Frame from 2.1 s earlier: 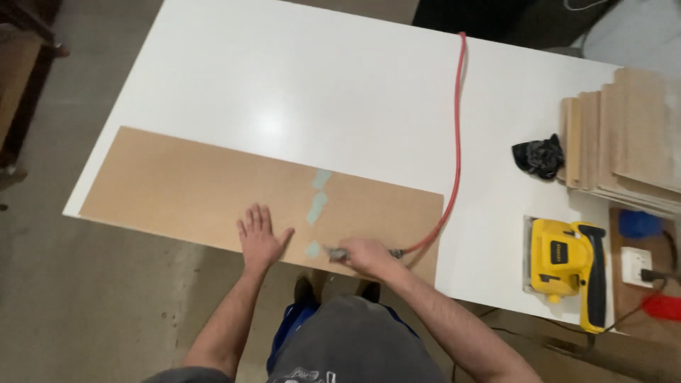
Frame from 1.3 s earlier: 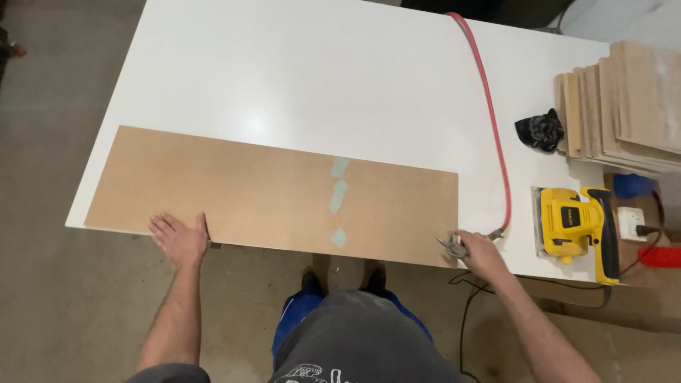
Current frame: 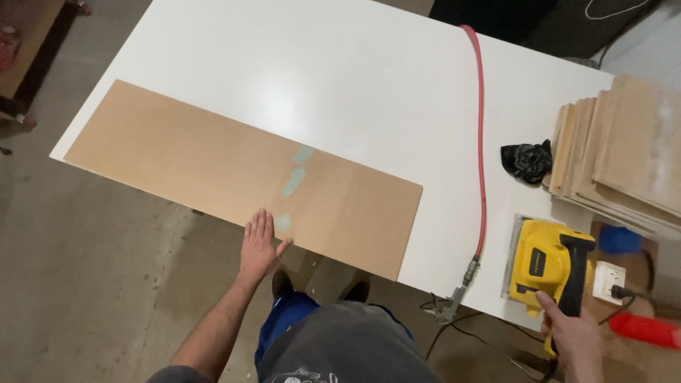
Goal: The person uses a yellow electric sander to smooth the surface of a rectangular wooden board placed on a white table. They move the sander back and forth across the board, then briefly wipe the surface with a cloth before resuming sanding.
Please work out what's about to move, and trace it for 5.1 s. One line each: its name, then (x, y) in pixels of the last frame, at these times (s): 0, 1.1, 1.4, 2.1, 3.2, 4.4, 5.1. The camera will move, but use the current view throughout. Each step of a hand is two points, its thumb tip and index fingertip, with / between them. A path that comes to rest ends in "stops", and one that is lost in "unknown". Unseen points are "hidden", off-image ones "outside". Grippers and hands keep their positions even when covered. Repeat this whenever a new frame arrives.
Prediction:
yellow electric sander: (549, 269) (270, 194) (281, 178) (274, 169) (277, 168) (278, 165) (268, 178)
left hand: (291, 241)/(268, 213) (233, 182)/(215, 159) stops
right hand: (539, 291)/(550, 314) (241, 203)/(292, 197) (257, 163)/(297, 153) (255, 152)/(287, 145) (257, 151)/(288, 143) (258, 148)/(288, 140) (245, 161)/(277, 153)

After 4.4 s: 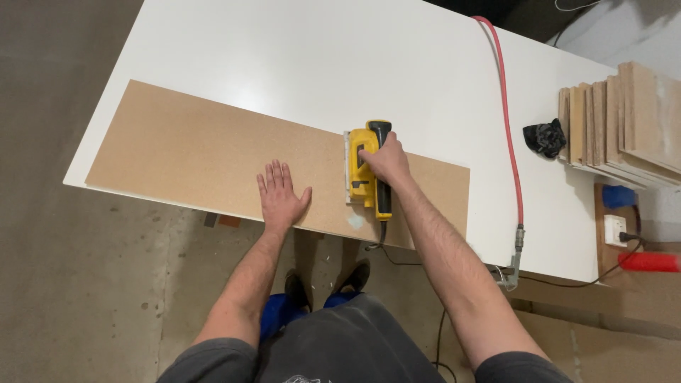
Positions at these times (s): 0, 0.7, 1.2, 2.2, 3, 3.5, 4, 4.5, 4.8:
yellow electric sander: (367, 167) (365, 181) (371, 183) (371, 189) (375, 188) (373, 187) (374, 182) (367, 188) (368, 187)
right hand: (362, 152)/(384, 141) (356, 168)/(379, 156) (364, 168)/(390, 157) (364, 176)/(389, 164) (366, 173)/(393, 162) (365, 172)/(393, 162) (367, 165)/(394, 155) (360, 174)/(386, 160) (358, 172)/(385, 159)

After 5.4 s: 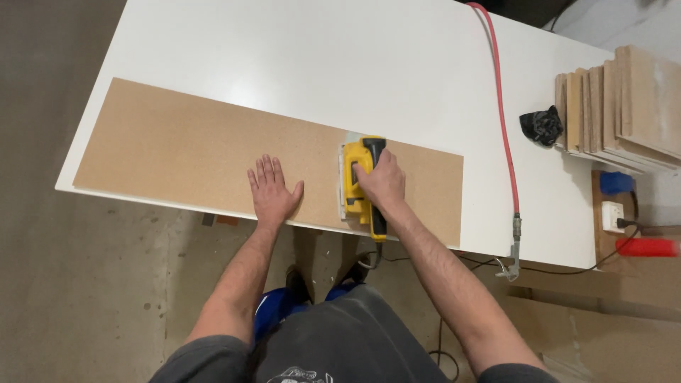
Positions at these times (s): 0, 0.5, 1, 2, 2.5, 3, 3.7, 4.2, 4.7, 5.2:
yellow electric sander: (363, 182) (366, 179) (361, 182) (360, 184) (364, 179) (361, 183) (359, 184) (362, 160) (358, 151) (357, 151)
right hand: (354, 167)/(381, 154) (358, 162)/(382, 151) (353, 168)/(377, 156) (350, 169)/(375, 157) (356, 160)/(381, 149) (352, 166)/(376, 155) (351, 168)/(375, 156) (355, 137)/(378, 133) (351, 127)/(375, 122) (351, 129)/(373, 122)

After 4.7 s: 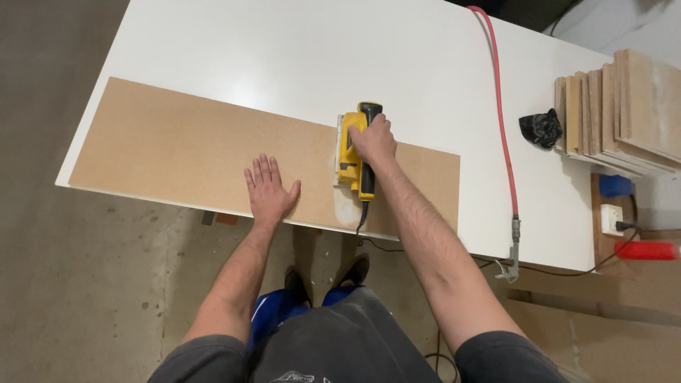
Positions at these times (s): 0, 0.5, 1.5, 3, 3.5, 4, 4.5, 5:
yellow electric sander: (358, 150) (356, 151) (353, 153) (365, 164) (364, 179) (367, 163) (367, 187) (369, 163)
left hand: (301, 183)/(273, 159) (300, 182)/(272, 158) (299, 180)/(272, 158) (373, 117)/(366, 125) (372, 140)/(365, 143) (371, 124)/(364, 127) (375, 147)/(367, 151) (371, 123)/(365, 126)
right hand: (351, 126)/(375, 122) (351, 128)/(373, 122) (346, 131)/(369, 125) (362, 201)/(373, 204) (365, 216)/(374, 218) (368, 192)/(376, 190) (366, 220)/(374, 217) (370, 192)/(377, 192)

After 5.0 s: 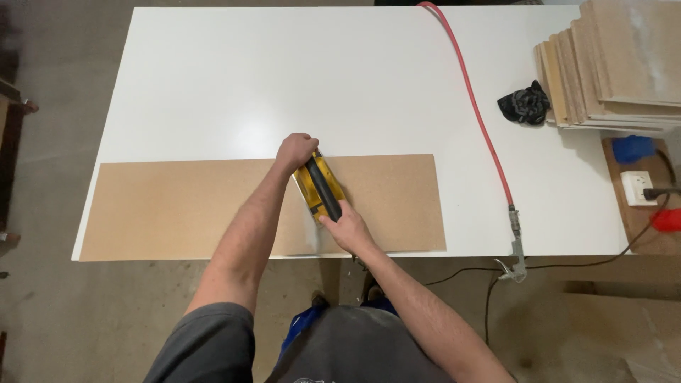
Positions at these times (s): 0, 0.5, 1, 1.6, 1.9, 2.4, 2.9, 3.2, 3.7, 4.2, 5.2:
yellow electric sander: (320, 187) (317, 197) (314, 207) (318, 209) (318, 210) (314, 211) (313, 208) (307, 205) (308, 209) (309, 205) (303, 213)
left hand: (316, 148)/(315, 151) (306, 158)/(307, 163) (305, 164)/(307, 169) (311, 168)/(312, 172) (312, 170)/(313, 172) (313, 168)/(313, 169) (308, 166)/(309, 169) (301, 164)/(301, 165) (306, 164)/(306, 168) (303, 163)/(304, 168) (299, 172)/(300, 177)
right hand: (318, 217)/(332, 214) (324, 225)/(338, 220) (317, 237)/(330, 230) (325, 236)/(339, 230) (324, 239)/(338, 229) (315, 242)/(331, 231) (319, 238)/(336, 226) (314, 231)/(330, 220) (311, 239)/(327, 229) (321, 229)/(336, 219) (311, 241)/(327, 230)

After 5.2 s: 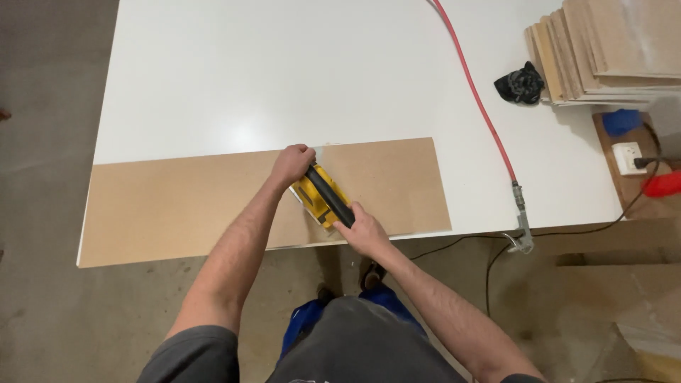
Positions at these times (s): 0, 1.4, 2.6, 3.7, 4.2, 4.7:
yellow electric sander: (321, 197) (327, 164) (303, 177) (317, 170) (325, 163) (327, 168)
long rectangular wooden board: (266, 199) (266, 199) (266, 199) (256, 206) stops
left hand: (315, 156)/(314, 162) (302, 134)/(300, 147) (320, 178)/(319, 205) (330, 171)/(334, 193) (338, 163)/(342, 187) (343, 168)/(346, 197)
right hand: (332, 223)/(346, 212) (365, 152)/(365, 146) (298, 129)/(315, 121) (317, 121)/(336, 113) (327, 115)/(345, 107) (323, 119)/(342, 108)

